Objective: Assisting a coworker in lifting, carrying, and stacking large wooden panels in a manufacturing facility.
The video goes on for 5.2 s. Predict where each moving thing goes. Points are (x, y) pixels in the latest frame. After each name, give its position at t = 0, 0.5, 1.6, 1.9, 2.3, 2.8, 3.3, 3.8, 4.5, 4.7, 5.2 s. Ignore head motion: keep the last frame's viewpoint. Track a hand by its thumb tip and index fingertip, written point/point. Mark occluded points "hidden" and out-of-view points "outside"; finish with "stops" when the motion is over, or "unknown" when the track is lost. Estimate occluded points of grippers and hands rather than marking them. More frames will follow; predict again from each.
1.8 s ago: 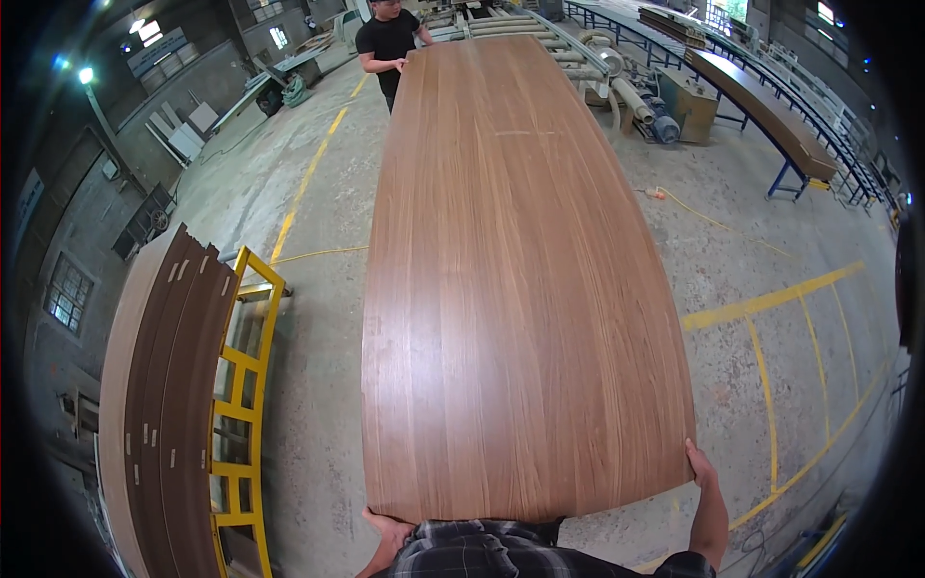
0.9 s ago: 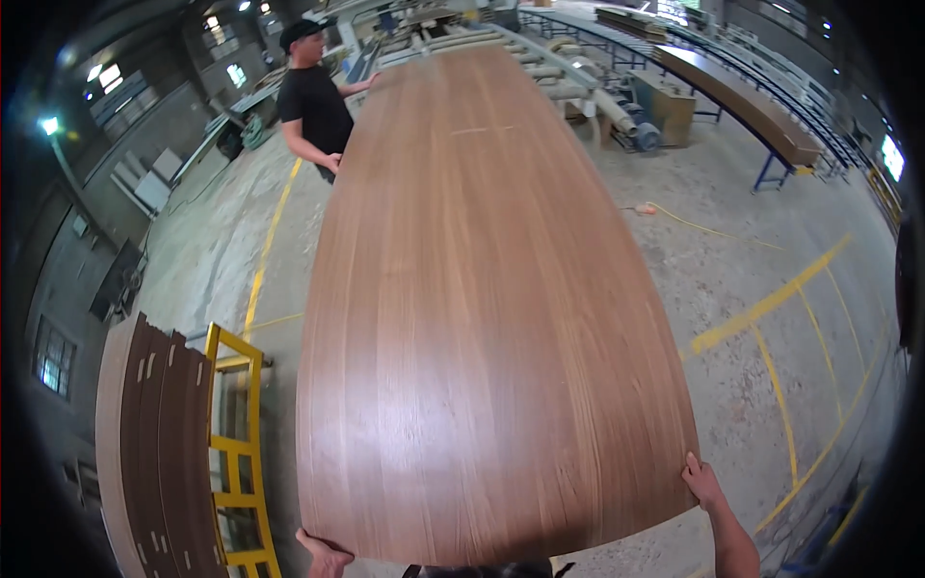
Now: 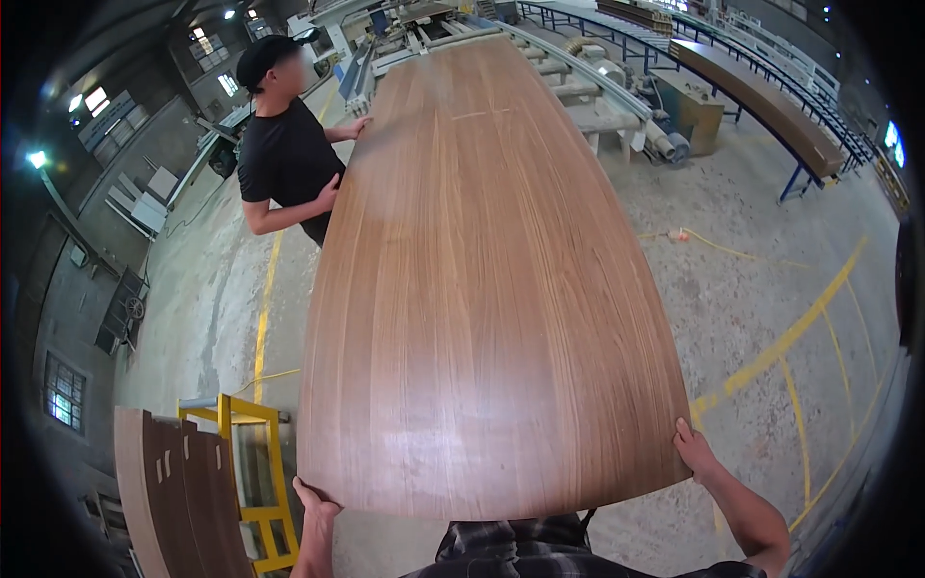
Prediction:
large brown wood-grain panel: (480, 260) (465, 219) (459, 161) (462, 155) (471, 153) (491, 152) (496, 152) (500, 154) stops
left hand: (297, 476)/(320, 465) (284, 390)/(309, 383) (314, 264)/(332, 263) (322, 247)/(339, 248) (343, 240)/(361, 244) (419, 212)/(432, 217) (439, 207)/(439, 217) (410, 218)/(430, 226) (423, 208)/(430, 220) (422, 210)/(430, 223) (409, 213)/(420, 225)
right hand: (679, 422)/(674, 440) (647, 326)/(647, 352) (601, 191)/(604, 206) (599, 179)/(603, 188) (623, 168)/(626, 173) (666, 147)/(663, 155) (665, 141)/(670, 150) (666, 144)/(672, 150) (675, 152)/(681, 155) (672, 150)/(679, 155) (665, 147)/(670, 151)

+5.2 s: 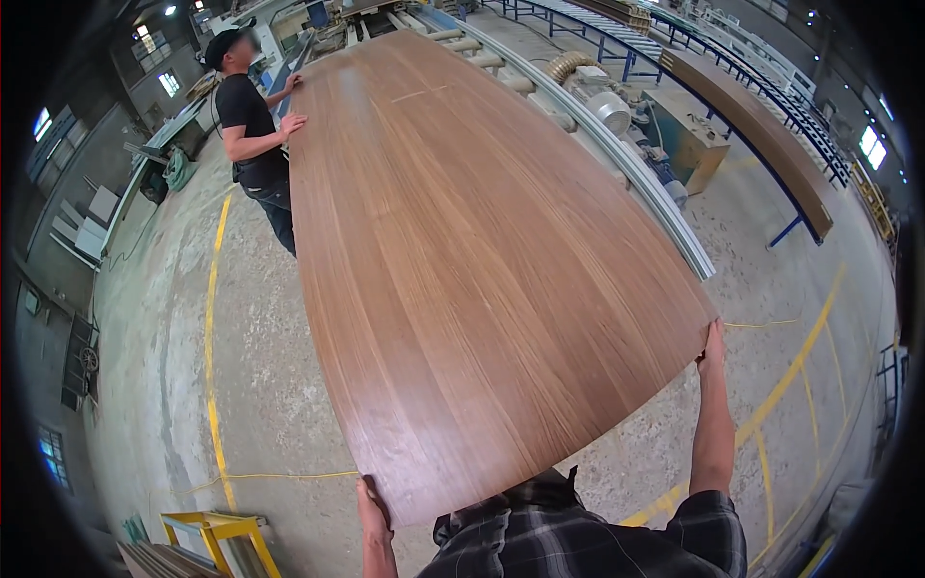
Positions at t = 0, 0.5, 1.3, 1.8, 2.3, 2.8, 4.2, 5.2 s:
large brown wood-grain panel: (470, 243) (485, 237) (498, 225) (491, 237) (486, 218) (486, 218) hidden hidden
right hand: (714, 321)/(715, 316) (721, 322)/(716, 325) (726, 322)/(714, 330) (720, 361)/(699, 362) (570, 477)/(573, 479) (519, 473)/(523, 475) outside outside

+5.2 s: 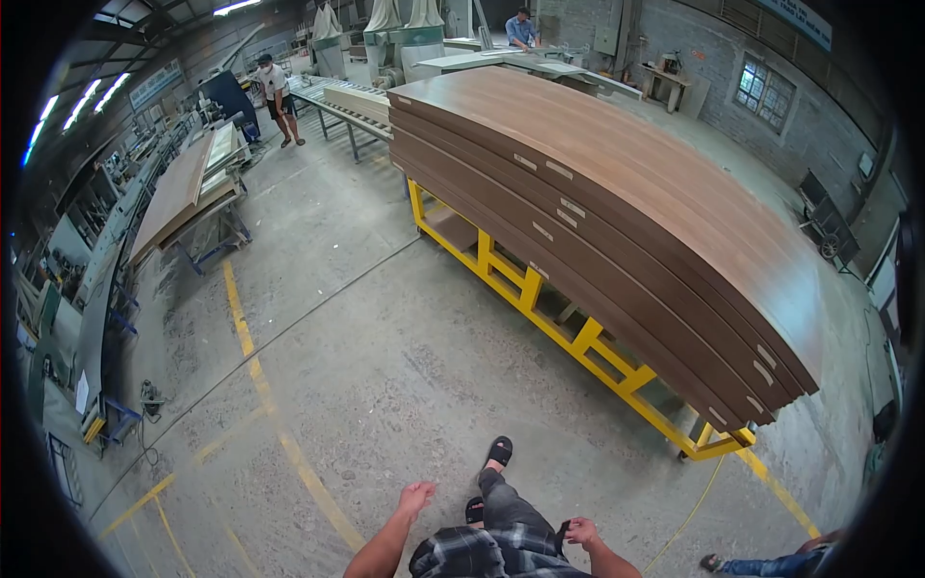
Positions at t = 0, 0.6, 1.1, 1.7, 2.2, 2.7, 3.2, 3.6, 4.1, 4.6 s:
left hand: (427, 483)/(433, 486) (410, 445)/(398, 445) (392, 442)/(383, 444) (403, 435)/(404, 443) stops
right hand: (560, 531)/(565, 525) (538, 417)/(539, 417) (529, 424)/(530, 424) (519, 406)/(522, 408) (511, 423)/(514, 420) (509, 415)/(512, 414) (507, 416)/(512, 416) (506, 414)/(510, 416) stops

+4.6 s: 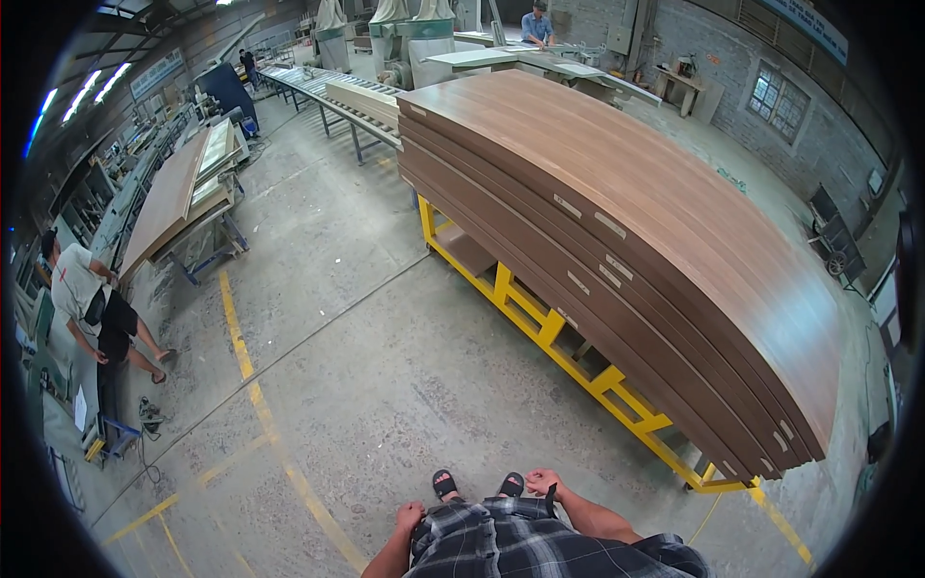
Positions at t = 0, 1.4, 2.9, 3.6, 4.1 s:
left hand: (420, 502)/(425, 506) (415, 506)/(417, 511) (348, 454)/(353, 458) (320, 441)/(328, 448) (276, 493)/(282, 493)
right hand: (525, 480)/(527, 479) (528, 480)/(529, 478) (450, 401)/(453, 402) (408, 355)/(412, 362) (253, 420)/(260, 424)

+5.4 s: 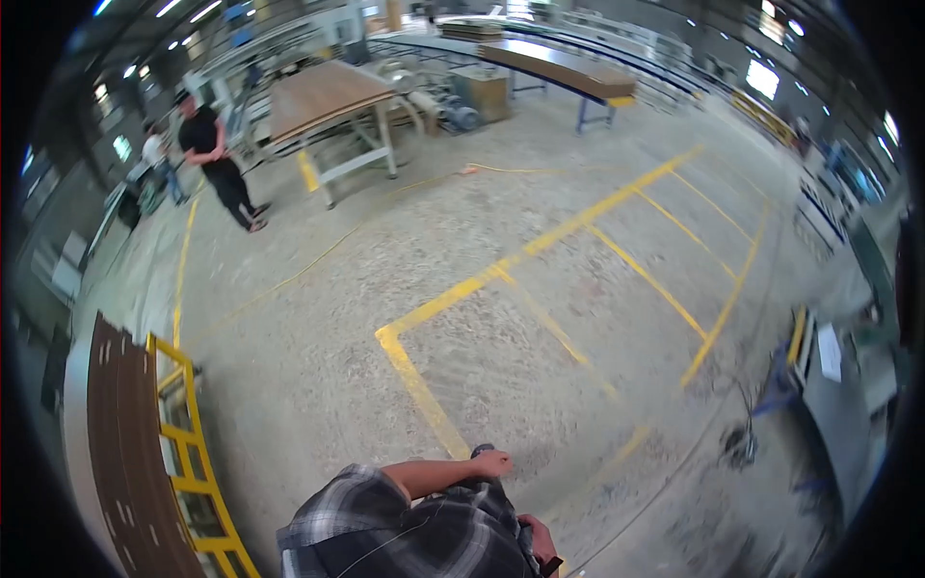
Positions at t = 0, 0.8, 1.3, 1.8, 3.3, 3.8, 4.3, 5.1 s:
left hand: (510, 463)/(508, 462) (396, 483)/(401, 491) (321, 344)/(324, 344) (304, 343)/(309, 345) (184, 263)/(191, 266) (182, 277)/(188, 283) (168, 287)/(174, 284) (131, 311)/(136, 314)
right hand: (514, 530)/(515, 519) (473, 357)/(470, 367) (404, 292)/(409, 292) (335, 251)/(339, 247) (241, 225)/(241, 223) (197, 239)/(197, 237) (157, 263)/(157, 264) (140, 286)/(140, 287)

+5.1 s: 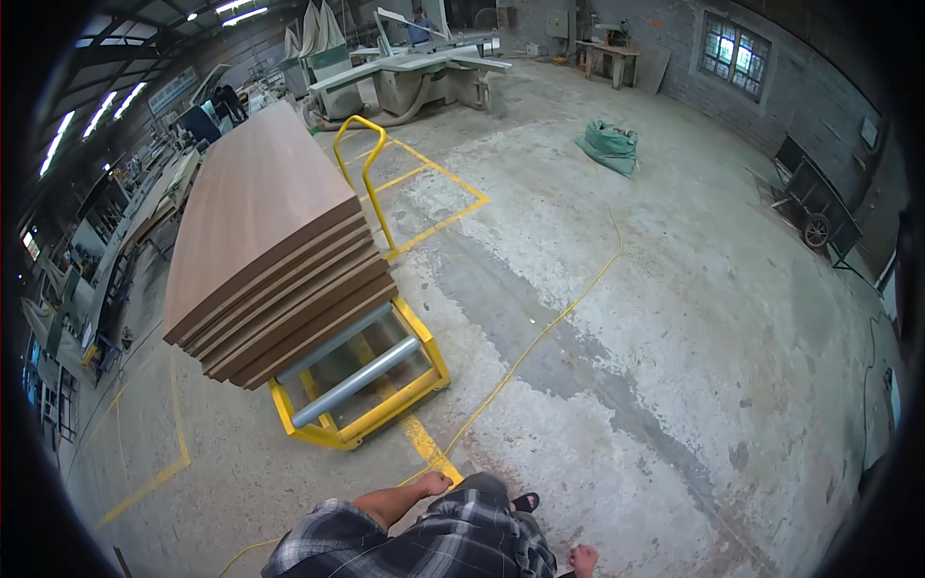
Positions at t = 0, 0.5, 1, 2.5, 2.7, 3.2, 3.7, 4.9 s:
left hand: (453, 483)/(446, 484) (542, 402)/(535, 411) (609, 291)/(606, 301) (673, 172)/(671, 179) (677, 167)/(677, 171) (672, 137)/(671, 142) (674, 130)/(672, 134) (656, 107)/(657, 112)
right hand: (575, 548)/(574, 547) (654, 412)/(654, 410) (691, 373)/(689, 375) (721, 198)/(720, 198) (717, 172)/(717, 171) (718, 163)/(717, 165) (705, 139)/(705, 140) (672, 106)/(672, 107)

